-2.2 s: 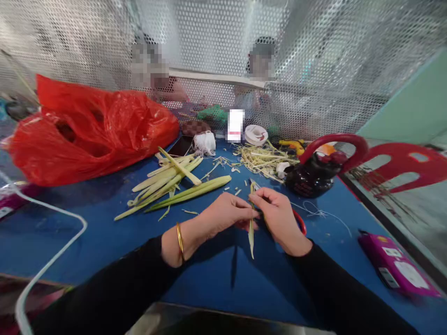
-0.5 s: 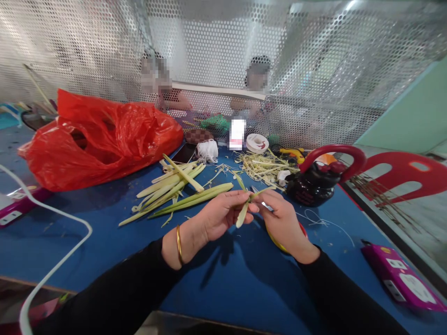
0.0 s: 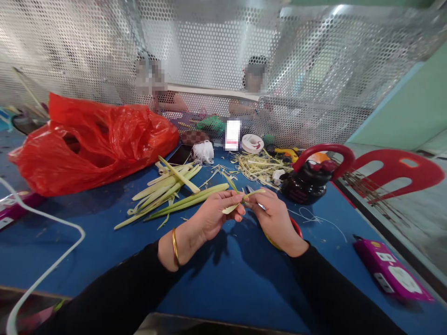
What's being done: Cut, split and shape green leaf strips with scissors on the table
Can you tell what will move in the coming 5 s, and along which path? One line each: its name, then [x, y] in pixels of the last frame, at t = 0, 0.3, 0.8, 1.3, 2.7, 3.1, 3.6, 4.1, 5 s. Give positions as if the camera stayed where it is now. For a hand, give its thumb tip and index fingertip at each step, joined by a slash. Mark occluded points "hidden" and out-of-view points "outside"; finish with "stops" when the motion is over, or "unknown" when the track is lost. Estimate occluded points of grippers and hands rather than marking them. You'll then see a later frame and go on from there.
crossed green leaf strips: [243, 197] [241, 199] [243, 202] [249, 216] [247, 214] [249, 210] [240, 198] [240, 202] [243, 204]
left hand: [246, 197]/[245, 202] [243, 195]/[242, 200] [246, 192]/[251, 203] [254, 212]/[253, 217] [252, 214]/[254, 219] [251, 208]/[253, 213] [245, 198]/[247, 194] [244, 202]/[245, 198] [246, 205]/[245, 204]
right hand: [249, 202]/[245, 209] [247, 202]/[246, 211] [255, 200]/[247, 198] [254, 200]/[251, 207] [248, 203]/[251, 210] [253, 195]/[251, 204] [238, 209]/[236, 217] [237, 217]/[241, 231] [255, 200]/[253, 198]

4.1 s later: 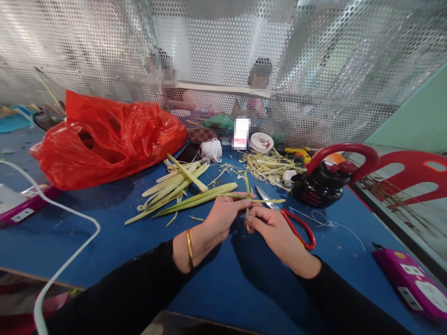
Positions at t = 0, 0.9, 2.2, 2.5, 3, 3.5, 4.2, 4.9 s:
crossed green leaf strips: [249, 202] [253, 204] [250, 202] [252, 198] [251, 199] [251, 200] [259, 202] [249, 203]
right hand: [246, 217]/[251, 232] [265, 201]/[263, 199] [255, 213]/[250, 211] [258, 210]/[253, 208] [257, 212]/[251, 210] [253, 216]/[247, 215] [264, 205]/[265, 214] [259, 209]/[252, 208]

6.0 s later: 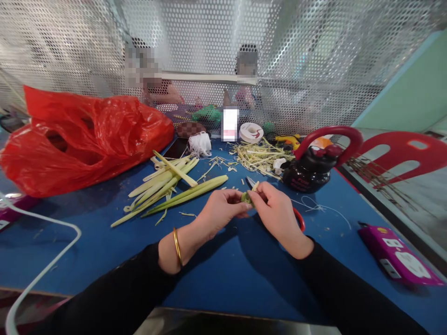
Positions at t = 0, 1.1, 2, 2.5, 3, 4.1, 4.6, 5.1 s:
crossed green leaf strips: [247, 196] [241, 188] [245, 195] [248, 198] [252, 213] [255, 215] [238, 192] [241, 190]
left hand: [254, 207]/[252, 204] [241, 191]/[242, 192] [247, 199]/[248, 197] [245, 204]/[252, 204] [246, 218]/[248, 226] [263, 216]/[256, 224] [245, 187]/[243, 194] [249, 193]/[247, 200]
right hand: [252, 193]/[260, 202] [252, 194]/[249, 188] [252, 195]/[253, 200] [253, 192]/[251, 190] [253, 193]/[254, 201] [255, 187]/[254, 195] [249, 193]/[253, 208] [236, 203]/[236, 216]

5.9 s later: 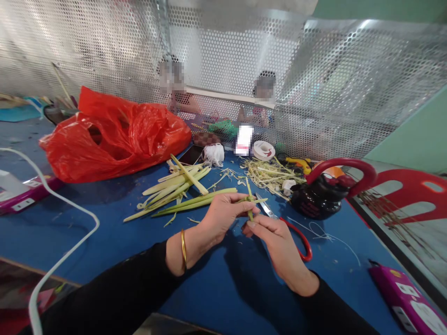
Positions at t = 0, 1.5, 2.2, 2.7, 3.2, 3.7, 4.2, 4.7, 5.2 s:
crossed green leaf strips: [251, 205] [254, 216] [254, 220] [256, 221] [257, 222] [252, 204] [252, 206] [250, 203] [252, 209]
left hand: [257, 204]/[257, 205] [262, 211]/[261, 220] [261, 212]/[256, 219] [260, 218]/[257, 224] [262, 218]/[259, 225] [255, 204]/[255, 200] [256, 209]/[256, 204] [253, 207]/[253, 201] [257, 210]/[256, 209]
right hand: [247, 223]/[245, 235] [269, 198]/[261, 205] [257, 210]/[260, 217] [260, 208]/[262, 214] [260, 207]/[259, 211] [253, 213]/[253, 224] [250, 218]/[255, 233] [262, 211]/[262, 214] [257, 218]/[260, 234]

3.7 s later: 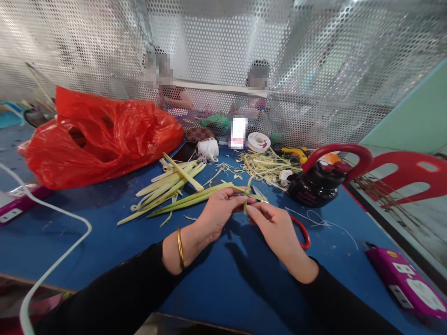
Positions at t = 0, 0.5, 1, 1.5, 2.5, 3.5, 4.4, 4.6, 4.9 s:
crossed green leaf strips: [247, 197] [248, 200] [245, 197] [248, 203] [252, 226] [252, 212] [252, 216] [251, 210] [247, 199]
left hand: [251, 198]/[251, 193] [252, 202]/[252, 197] [248, 200]/[249, 195] [253, 203]/[252, 203] [264, 223]/[258, 229] [256, 201]/[258, 214] [262, 212]/[254, 223] [257, 199]/[254, 212] [252, 196]/[251, 196]
right hand: [249, 207]/[249, 218] [246, 212]/[252, 227] [258, 204]/[258, 207] [253, 211]/[257, 227] [252, 206]/[256, 215] [270, 189]/[261, 193] [256, 200]/[256, 206] [274, 189]/[269, 190] [256, 206]/[257, 217]

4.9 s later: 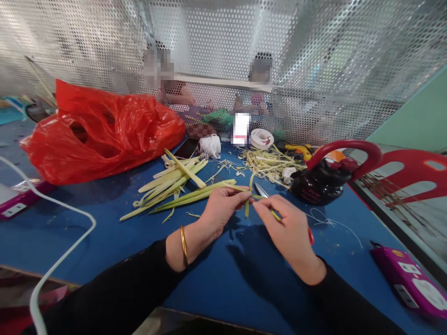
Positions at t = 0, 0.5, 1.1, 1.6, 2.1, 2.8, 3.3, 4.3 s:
crossed green leaf strips: [250, 196] [251, 197] [250, 197] [251, 200] [251, 204] [258, 228] [253, 194] [252, 191]
left hand: [255, 193]/[253, 193] [256, 200]/[251, 193] [252, 197]/[251, 192] [259, 200]/[255, 206] [260, 204]/[253, 213] [268, 225]/[258, 232] [257, 194]/[258, 196] [252, 193]/[255, 192]
right hand: [259, 203]/[260, 214] [250, 209]/[253, 222] [258, 204]/[257, 211] [255, 209]/[256, 221] [259, 209]/[258, 218] [259, 204]/[264, 214] [278, 201]/[275, 208] [262, 216]/[258, 224]

